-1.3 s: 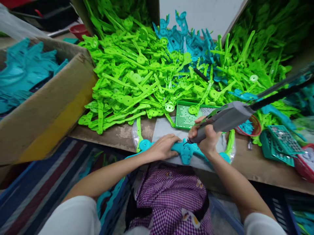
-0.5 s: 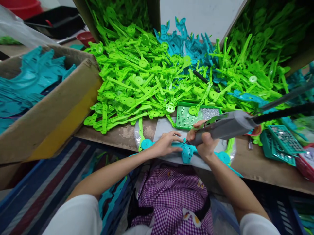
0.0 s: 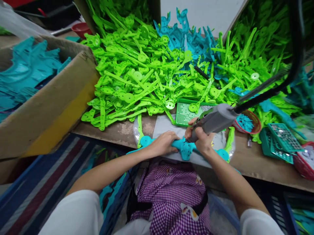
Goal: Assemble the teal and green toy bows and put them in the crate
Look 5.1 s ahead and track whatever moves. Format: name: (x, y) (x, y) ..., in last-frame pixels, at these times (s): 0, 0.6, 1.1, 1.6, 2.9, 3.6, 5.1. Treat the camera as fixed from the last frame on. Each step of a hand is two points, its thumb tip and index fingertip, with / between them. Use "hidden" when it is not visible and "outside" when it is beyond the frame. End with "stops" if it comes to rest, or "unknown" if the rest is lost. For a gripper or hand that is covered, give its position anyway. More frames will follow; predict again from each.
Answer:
grey electric screwdriver: (214, 121) (209, 120) (217, 97) (217, 97) (245, 147) (250, 85) (250, 85)
right hand: (195, 127)/(190, 123) (194, 127)/(189, 128) (215, 102)/(199, 102) (218, 100)/(201, 98) (241, 153)/(217, 135) (246, 118)/(246, 116) (206, 147)/(202, 147)

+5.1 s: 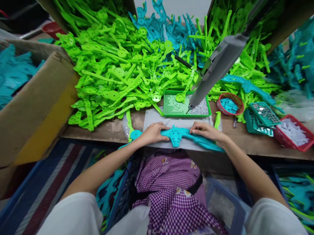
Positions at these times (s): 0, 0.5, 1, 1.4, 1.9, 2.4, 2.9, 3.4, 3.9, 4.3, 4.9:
grey electric screwdriver: (217, 70) (217, 70) (217, 70) (210, 66) (215, 72) (206, 85) (206, 86) (218, 104) (208, 107) (234, 90) (206, 84)
right hand: (192, 132)/(190, 134) (192, 133)/(189, 130) (191, 130)/(191, 125) (202, 71)/(208, 53) (195, 85)/(197, 80) (198, 86)/(193, 89) (197, 86)/(192, 89) (207, 110)/(196, 110) (195, 114)/(191, 116) (211, 95)/(199, 97) (196, 86)/(191, 90)

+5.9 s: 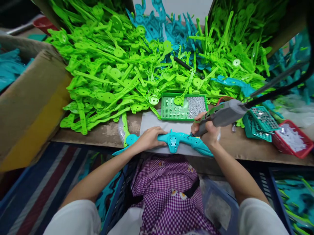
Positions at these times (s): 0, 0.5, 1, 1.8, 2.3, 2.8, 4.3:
grey electric screwdriver: (221, 117) (215, 113) (209, 116) (197, 120) (205, 127) hidden (198, 164)
teal and green toy bow: (173, 140) (172, 140) (173, 141) (172, 143) (176, 147) (160, 139) (174, 152)
left hand: (166, 145)/(168, 133) (166, 145)/(168, 133) (166, 145)/(168, 133) (127, 138)/(122, 132) (133, 142)/(134, 141) (131, 130)/(131, 134) (139, 145)/(139, 144)
right hand: (207, 123)/(196, 119) (202, 121)/(193, 119) (193, 125)/(190, 125) (186, 130)/(175, 123) (204, 133)/(184, 121) unknown

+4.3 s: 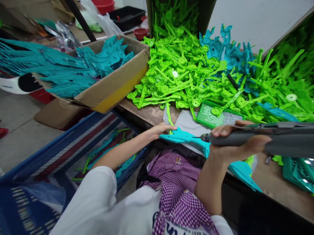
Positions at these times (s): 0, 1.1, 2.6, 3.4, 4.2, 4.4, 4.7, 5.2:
grey electric screwdriver: (265, 138) (241, 164) (263, 153) (240, 95) (240, 99) (238, 99) (250, 97) (217, 111)
teal and green toy bow: (205, 147) (198, 136) (214, 151) (212, 145) (212, 144) stops
left hand: (178, 129)/(175, 129) (185, 122)/(182, 124) (183, 127)/(181, 127) (181, 126)/(177, 126) stops
right hand: (269, 139)/(238, 125) (230, 157)/(219, 144) (289, 160)/(247, 135) (231, 92)/(225, 95) (230, 97)/(224, 100) (228, 98)/(222, 101) (243, 95)/(234, 95) (200, 117)/(191, 113)

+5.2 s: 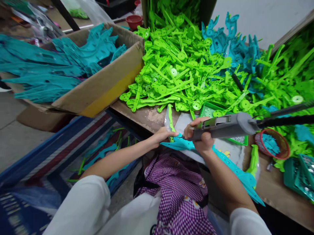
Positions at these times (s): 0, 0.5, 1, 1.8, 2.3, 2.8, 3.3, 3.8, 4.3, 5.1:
grey electric screwdriver: (225, 127) (206, 123) (284, 125) (247, 105) (281, 110) (208, 127) (194, 129) (292, 120) (257, 101) (277, 104)
left hand: (179, 135)/(177, 133) (179, 135)/(178, 131) (173, 132)/(170, 125) (169, 140)/(165, 140) (167, 138)/(164, 140) stops
right hand: (204, 135)/(192, 125) (188, 131)/(182, 128) (259, 120)/(242, 115) (237, 103)/(228, 105) (269, 110)/(246, 107) (191, 137)/(177, 128) (175, 139)/(172, 135) (278, 121)/(256, 117) (246, 102)/(234, 103) (266, 104)/(248, 104)

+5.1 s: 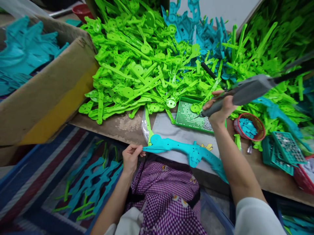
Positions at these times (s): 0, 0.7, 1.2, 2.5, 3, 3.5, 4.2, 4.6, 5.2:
grey electric screwdriver: (240, 95) (195, 130) (199, 128) (273, 118) (217, 130) (208, 135) (233, 126) (259, 98) (259, 98)
teal and green toy bow: (194, 154) (191, 156) (192, 156) (195, 154) (192, 156) (192, 156) (200, 158) (229, 173) (223, 172)
left hand: (142, 146)/(140, 149) (142, 147)/(141, 150) (142, 147)/(140, 149) (143, 146)/(140, 149) (143, 146)/(140, 149) (142, 146)/(140, 149) (173, 157)/(166, 138) (229, 156)/(225, 134) (258, 186)/(237, 175)
right hand: (230, 96)/(216, 97) (176, 142)/(170, 132) (188, 136)/(178, 127) (255, 122)/(228, 114) (200, 141)/(185, 131) (193, 143)/(184, 136) (241, 146)/(219, 133) (242, 150)/(248, 148) (272, 163)/(263, 162)

